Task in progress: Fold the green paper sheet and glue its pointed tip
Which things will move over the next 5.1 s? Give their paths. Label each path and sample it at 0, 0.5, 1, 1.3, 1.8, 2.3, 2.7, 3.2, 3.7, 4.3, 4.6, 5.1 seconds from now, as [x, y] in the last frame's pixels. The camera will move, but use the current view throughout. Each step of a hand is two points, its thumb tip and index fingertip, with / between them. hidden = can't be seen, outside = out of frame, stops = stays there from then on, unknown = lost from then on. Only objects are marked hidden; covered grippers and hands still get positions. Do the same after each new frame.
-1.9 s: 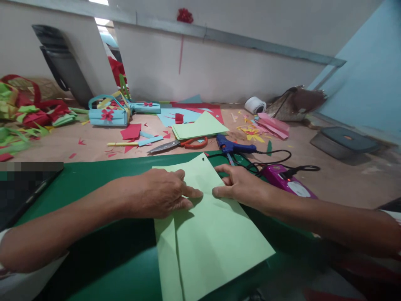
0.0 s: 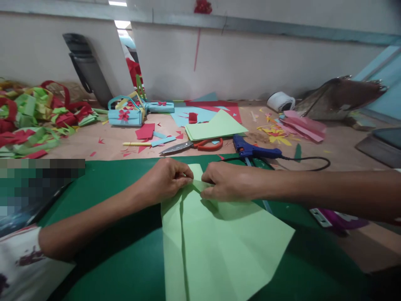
creased light green paper sheet: [216, 237] [213, 233] [215, 232] [213, 229] [213, 223] [209, 224] [212, 222] [209, 219] [209, 215] stops
left hand: [190, 181]/[192, 187] [183, 182]/[188, 179] [180, 192]/[186, 199] [179, 193]/[184, 199] [178, 191]/[186, 194] [181, 195]/[189, 193] [180, 194]/[187, 193] [171, 197]/[183, 198] [160, 200]/[195, 192] [168, 189]/[177, 196] [169, 188]/[180, 191] [172, 188]/[183, 190]
right hand: [208, 195]/[215, 195] [211, 190]/[210, 192] [200, 188]/[204, 191] [203, 183]/[205, 190] [200, 186]/[197, 188] [198, 188]/[199, 187] [208, 189]/[213, 189] [202, 190]/[210, 193] [203, 188]/[212, 191] [201, 190]/[210, 190] [198, 191]/[210, 187] [200, 187]/[211, 188]

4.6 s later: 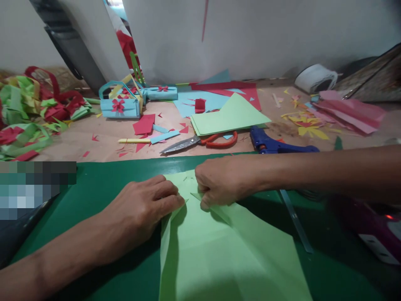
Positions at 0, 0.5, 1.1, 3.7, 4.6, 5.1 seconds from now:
creased light green paper sheet: [222, 244] [220, 244] [231, 241] [213, 253] [205, 249] [207, 251]
left hand: [170, 202]/[184, 204] [174, 203]/[187, 203] [172, 201]/[186, 202] [118, 233]/[143, 231] [123, 231]/[139, 226] [139, 232]/[155, 229]
right hand: [207, 206]/[222, 204] [210, 203]/[224, 204] [208, 197]/[216, 200] [272, 220]/[268, 215] [249, 210]/[249, 205] [226, 191]/[205, 172]

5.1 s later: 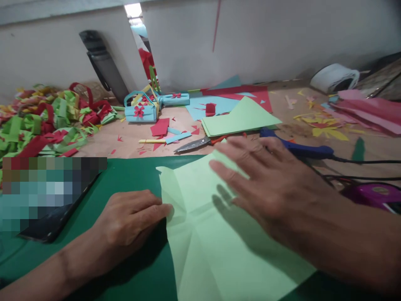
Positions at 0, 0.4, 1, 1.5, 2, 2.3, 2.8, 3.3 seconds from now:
creased light green paper sheet: [216, 234] [213, 235] [214, 239] [223, 241] [224, 239] [225, 238] [231, 234] [234, 235]
left hand: [159, 213]/[172, 213] [151, 206]/[166, 208] [161, 217]/[170, 216] [170, 239]/[181, 221] [177, 264]/[189, 222] [181, 267]/[191, 221] [188, 199]/[193, 206] [186, 193]/[190, 205]
right hand: [234, 183]/[215, 166] [212, 231]/[202, 224] [206, 224]/[198, 222] [206, 226]/[203, 223] [213, 220]/[215, 225] [216, 211]/[212, 217] [225, 200]/[220, 203] [214, 186]/[208, 193]

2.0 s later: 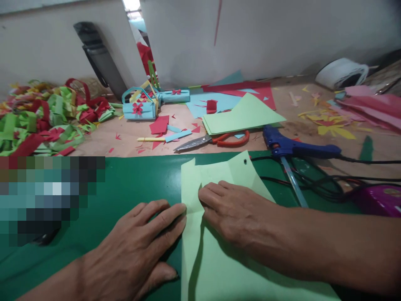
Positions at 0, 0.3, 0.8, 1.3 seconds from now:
creased light green paper sheet: [226, 242] [226, 241] [232, 237] [236, 239]
left hand: [176, 268]/[188, 224] [180, 273]/[191, 224] [188, 201]/[193, 207] [186, 194]/[189, 207]
right hand: [214, 221]/[216, 227] [217, 213]/[212, 219] [227, 201]/[221, 204] [215, 186]/[209, 194]

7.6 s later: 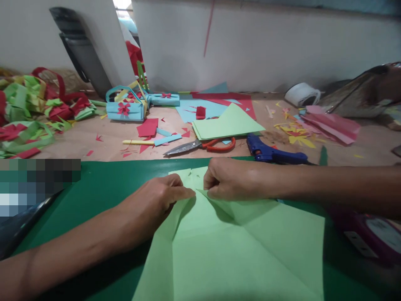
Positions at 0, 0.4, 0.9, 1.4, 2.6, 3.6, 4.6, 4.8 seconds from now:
creased light green paper sheet: [226, 244] [232, 244] [233, 243] [232, 243] [218, 237] [218, 233] [217, 236] [215, 234]
right hand: [219, 194]/[216, 201] [222, 204]/[224, 204] [235, 204]/[243, 203] [228, 204]/[237, 201] [217, 194]/[219, 197] [217, 195]/[221, 196] [214, 201]/[219, 200] [213, 201]/[218, 200]

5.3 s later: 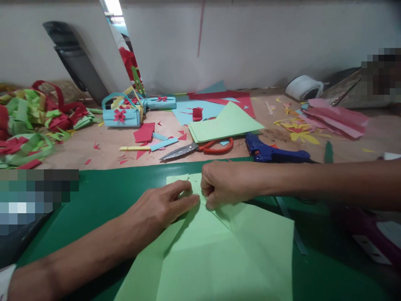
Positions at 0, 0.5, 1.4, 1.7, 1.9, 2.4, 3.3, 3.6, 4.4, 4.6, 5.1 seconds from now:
creased light green paper sheet: [212, 247] [207, 249] [205, 246] [202, 244] [204, 245] [207, 247] [211, 251] [210, 252] [201, 246] [201, 245] [214, 254]
left hand: [184, 203]/[195, 205] [182, 202]/[192, 206] [187, 197]/[192, 200] [186, 198]/[186, 204] [186, 199]/[183, 206] [183, 199]/[185, 208] [188, 211]/[185, 210] [188, 214]/[185, 211] [181, 205]/[189, 206] [177, 203]/[189, 195] [173, 217]/[180, 223]
right hand: [213, 206]/[214, 204] [204, 206]/[212, 197] [209, 216]/[210, 199] [205, 211]/[210, 197] [201, 209]/[209, 195] unknown

